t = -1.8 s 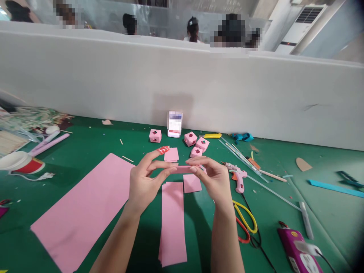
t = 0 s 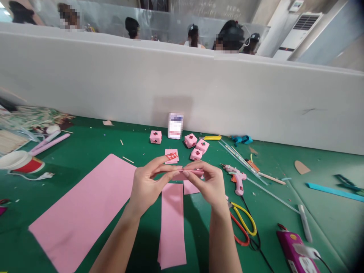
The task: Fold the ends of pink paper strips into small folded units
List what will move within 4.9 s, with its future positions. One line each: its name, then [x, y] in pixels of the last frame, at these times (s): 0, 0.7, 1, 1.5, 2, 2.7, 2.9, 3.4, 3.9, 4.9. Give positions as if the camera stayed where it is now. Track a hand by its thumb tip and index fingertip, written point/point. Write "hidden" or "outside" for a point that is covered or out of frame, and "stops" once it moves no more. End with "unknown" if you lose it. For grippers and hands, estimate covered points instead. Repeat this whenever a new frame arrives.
folded pink paper strip: [184, 173] [183, 173] [184, 172] [183, 173] [167, 166] [175, 173] [175, 173] [173, 174] [168, 170] [175, 170]
left hand: [177, 171]/[173, 159] [176, 169]/[170, 161] [176, 169]/[170, 156] [176, 168]/[168, 155] [166, 159]/[159, 148] [181, 170]/[172, 155] [180, 170]/[171, 155] [178, 168]/[169, 153] [175, 165]/[161, 146] [173, 163]/[164, 152]

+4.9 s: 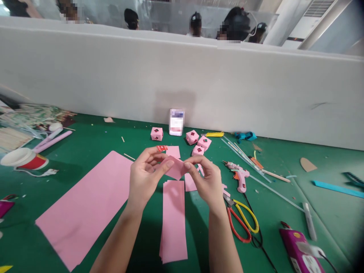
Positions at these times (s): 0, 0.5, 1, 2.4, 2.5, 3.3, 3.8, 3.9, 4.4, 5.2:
left hand: [173, 160]/[165, 150] [176, 163]/[168, 154] [178, 164]/[169, 154] [180, 166]/[171, 154] [180, 166]/[170, 153] [181, 166]/[170, 152] [178, 165]/[173, 153] [177, 163]/[174, 153] [175, 162]/[171, 151] [170, 160]/[165, 153]
right hand: [187, 162]/[185, 166] [185, 164]/[183, 168] [186, 163]/[185, 168] [183, 166]/[183, 169] [183, 167]/[183, 169] [183, 166]/[181, 169] [183, 163]/[180, 165] [183, 163]/[179, 164] [183, 164]/[179, 164] [202, 159]/[200, 161]

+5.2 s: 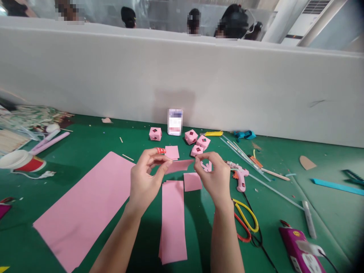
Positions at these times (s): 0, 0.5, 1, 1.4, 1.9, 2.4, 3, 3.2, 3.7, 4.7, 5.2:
folded pink paper strip: [179, 165] [171, 160] [176, 168] [177, 168] [171, 160] [177, 158] [174, 166] [175, 169] [170, 164] [176, 171] [175, 173]
left hand: [168, 160]/[163, 153] [163, 156]/[152, 148] [173, 163]/[164, 147] [172, 164]/[163, 153] [165, 159]/[152, 147] [177, 167]/[166, 144] [177, 165]/[170, 148] [176, 166]/[170, 153] [164, 159]/[151, 146] [174, 165]/[166, 152] [176, 165]/[169, 152]
right hand: [200, 159]/[199, 161] [186, 161]/[183, 155] [178, 165]/[177, 167] [183, 163]/[182, 167] [189, 160]/[186, 161] [187, 159]/[183, 160] [184, 168]/[181, 169] [186, 168]/[183, 171] [193, 163]/[191, 157] [185, 168]/[183, 169] [182, 169]/[180, 162]

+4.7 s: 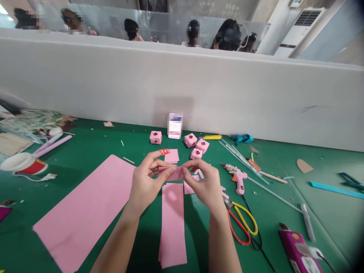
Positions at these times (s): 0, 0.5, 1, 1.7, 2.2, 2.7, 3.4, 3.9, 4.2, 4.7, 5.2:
folded pink paper strip: [176, 173] [175, 174] [176, 169] [176, 163] [178, 166] [176, 173] [172, 164] [170, 164] [169, 165] [170, 161] [180, 166]
left hand: [174, 167]/[166, 155] [176, 167]/[169, 155] [175, 167]/[168, 154] [170, 162]/[162, 149] [174, 166]/[169, 150] [171, 166]/[172, 161] [163, 162]/[156, 156] [163, 158]/[158, 149] [163, 157]/[158, 150] [162, 158]/[158, 151] [165, 159]/[159, 151]
right hand: [185, 170]/[182, 170] [182, 171]/[180, 164] [182, 169]/[179, 168] [191, 163]/[188, 163] [187, 165]/[182, 165] [181, 170]/[179, 170] [182, 166]/[182, 163] [182, 167]/[180, 171] [182, 167]/[181, 158] [189, 168]/[180, 156] [190, 164]/[188, 164]

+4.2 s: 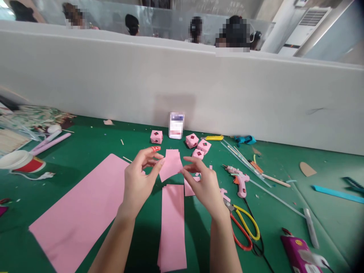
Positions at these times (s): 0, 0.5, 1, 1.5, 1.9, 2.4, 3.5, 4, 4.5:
folded pink paper strip: [170, 167] [171, 163] [182, 169] [181, 172] [185, 176] [180, 167] [179, 171] stops
left hand: [164, 159]/[159, 151] [163, 160]/[159, 152] [167, 161]/[160, 152] [176, 168]/[169, 154] [184, 177]/[183, 173] [178, 168]/[172, 153] [170, 161]/[165, 148] [173, 165]/[161, 145] [176, 167]/[168, 151]
right hand: [183, 170]/[183, 160] [191, 171]/[182, 159] [192, 167]/[190, 166] [189, 167]/[190, 168] [196, 165]/[203, 153] [190, 166]/[188, 156] [180, 172]/[178, 169] [183, 172]/[180, 168] [184, 170]/[181, 171]

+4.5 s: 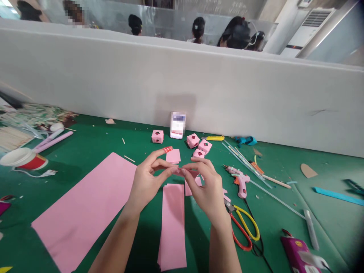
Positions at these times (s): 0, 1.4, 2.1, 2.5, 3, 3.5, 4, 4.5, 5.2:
folded pink paper strip: [180, 170] [182, 167] [184, 171] [187, 173] [183, 169] [181, 172] [184, 176] [177, 166] [179, 166]
left hand: [177, 166]/[169, 150] [183, 172]/[175, 151] [181, 169]/[179, 160] [180, 170]/[179, 163] [174, 166]/[174, 160] [176, 169]/[177, 158] [179, 170]/[179, 159] [169, 162]/[166, 153] [175, 165]/[171, 153]
right hand: [185, 170]/[182, 171] [191, 165]/[185, 165] [189, 171]/[185, 171] [196, 170]/[194, 171] [210, 165]/[208, 166] [186, 170]/[184, 167] [195, 170]/[194, 170] [202, 164]/[199, 164] [186, 167]/[181, 168]

